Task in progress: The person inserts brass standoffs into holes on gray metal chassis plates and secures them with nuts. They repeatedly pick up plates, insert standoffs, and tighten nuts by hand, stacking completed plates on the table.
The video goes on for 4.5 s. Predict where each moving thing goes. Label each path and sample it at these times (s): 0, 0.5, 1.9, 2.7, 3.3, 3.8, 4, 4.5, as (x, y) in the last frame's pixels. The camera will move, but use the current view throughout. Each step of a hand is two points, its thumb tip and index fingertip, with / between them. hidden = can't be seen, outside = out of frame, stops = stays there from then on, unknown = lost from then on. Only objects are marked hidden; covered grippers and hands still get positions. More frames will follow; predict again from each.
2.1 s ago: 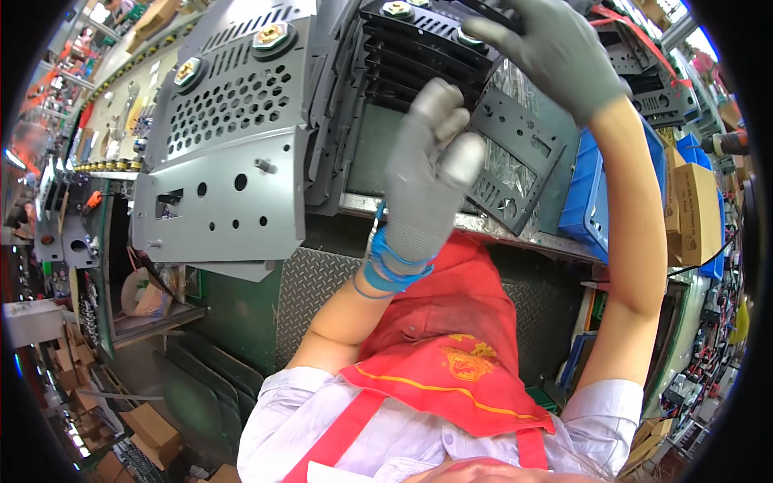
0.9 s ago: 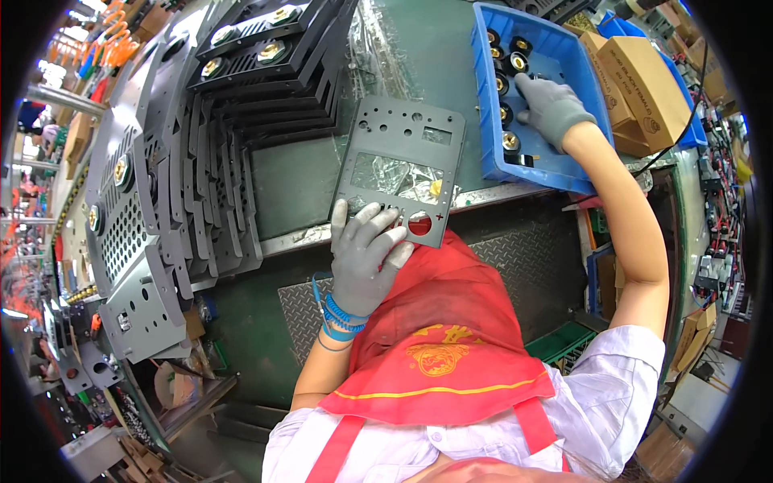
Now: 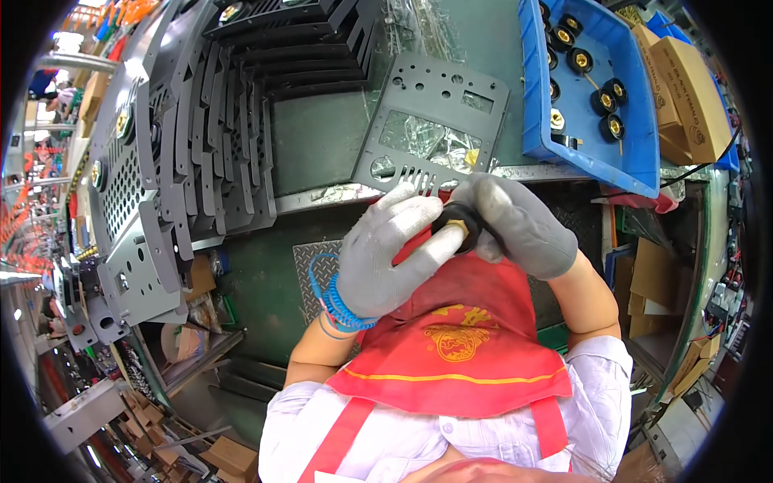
gray chassis plate with rectangular window: (432, 128) (432, 128) (435, 135) (445, 160) (439, 153) stops
black and brass standoff: (457, 226) (410, 220) (400, 215) (425, 219) (414, 212) hidden hidden hidden
silver hex nut with black washer: hidden (429, 222) (435, 181) (457, 195) (410, 211) (413, 213) (417, 213) (413, 207)
left hand: (435, 242)/(448, 222) (397, 237)/(414, 223) (374, 219)/(402, 209) (390, 218)/(428, 212) (377, 216)/(419, 199) (385, 218)/(423, 205) (388, 216)/(428, 207) (383, 211)/(421, 198)
right hand: (477, 179)/(453, 218) (440, 245)/(429, 222) (435, 201)/(440, 185) (469, 219)/(468, 197) (440, 228)/(422, 206) (430, 227)/(423, 210) (419, 228)/(423, 206) (428, 223)/(421, 204)

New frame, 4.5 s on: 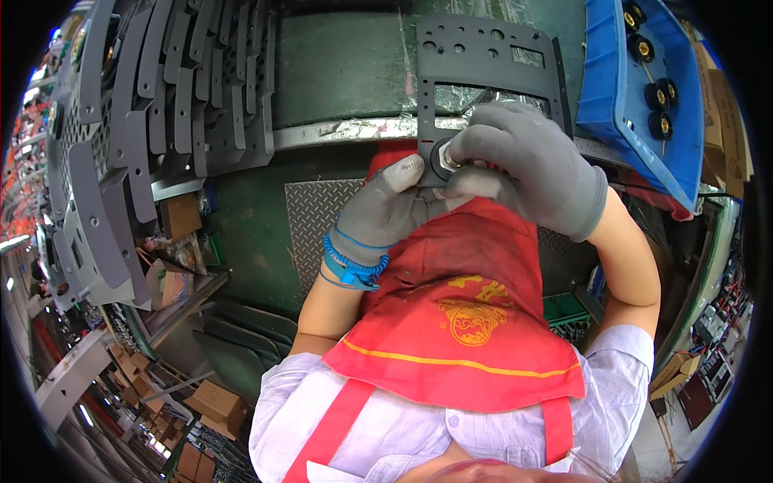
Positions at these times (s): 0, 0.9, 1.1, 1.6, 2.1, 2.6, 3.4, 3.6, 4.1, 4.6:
gray chassis plate with rectangular window: (489, 98) (502, 100) (502, 99) (500, 99) (492, 98) (495, 100) (475, 82) stops
black and brass standoff: hidden hidden hidden (467, 162) (464, 157) (460, 153) (420, 125) stops
silver hex nut with black washer: (449, 158) (468, 162) (463, 163) (474, 163) (468, 165) (471, 155) (421, 125) stops
black and brass standoff: hidden hidden hidden hidden hidden hidden (605, 86) (627, 85) (549, 164) (487, 182)
left hand: (411, 158)/(453, 149) (424, 164)/(463, 151) (422, 166)/(465, 159) (421, 163)/(464, 153) (412, 159)/(458, 151) (402, 160)/(451, 149) (388, 140)/(370, 116) (355, 147)/(331, 116) (540, 216)/(538, 167) (471, 217)/(476, 176)
right hand: (469, 182)/(463, 157) (475, 164)/(487, 147) (471, 183)/(466, 157) (484, 168)/(464, 126) (479, 170)/(451, 136) (479, 172)/(464, 125) (605, 89)/(612, 66) (626, 83)/(629, 60) (604, 160)/(535, 120) (512, 203)/(519, 158)

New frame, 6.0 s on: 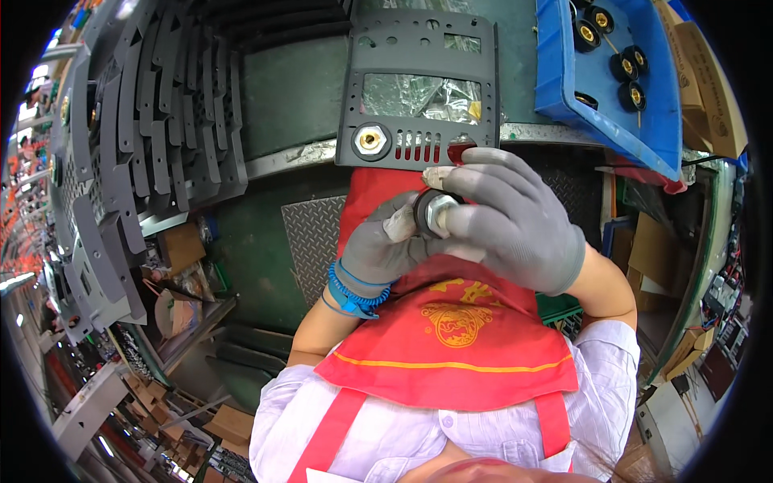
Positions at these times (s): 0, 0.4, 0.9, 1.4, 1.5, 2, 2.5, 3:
gray chassis plate with rectangular window: (420, 92) (421, 105) (426, 109) (421, 106) (422, 107) (430, 107) stops
black and brass standoff: (371, 140) (358, 147) (364, 144) (360, 137) (360, 136) (367, 134) (363, 129) (371, 166)
silver hex nut with black washer: (371, 140) (358, 147) (364, 144) (360, 137) (360, 136) (367, 134) (363, 129) (371, 166)
black and brass standoff: (425, 214) (440, 194) (453, 177) hidden hidden hidden (449, 169) (462, 201)
silver hex nut with black washer: (440, 215) (437, 178) (450, 114) (446, 168) (445, 166) (446, 167) (449, 169) (462, 201)
left hand: (399, 207)/(446, 196) (414, 189)/(443, 165) (420, 183)/(449, 165) (421, 185)/(450, 163) (421, 185)/(450, 165) (427, 190)/(460, 167) (421, 185)/(448, 163) (451, 225)/(449, 198)
right hand: (449, 245)/(449, 216) (452, 199)/(446, 177) (462, 142)/(464, 118) (466, 190)/(454, 169) (468, 187)/(455, 168) (466, 188)/(468, 173) (467, 180)/(488, 165) (447, 230)/(435, 149)

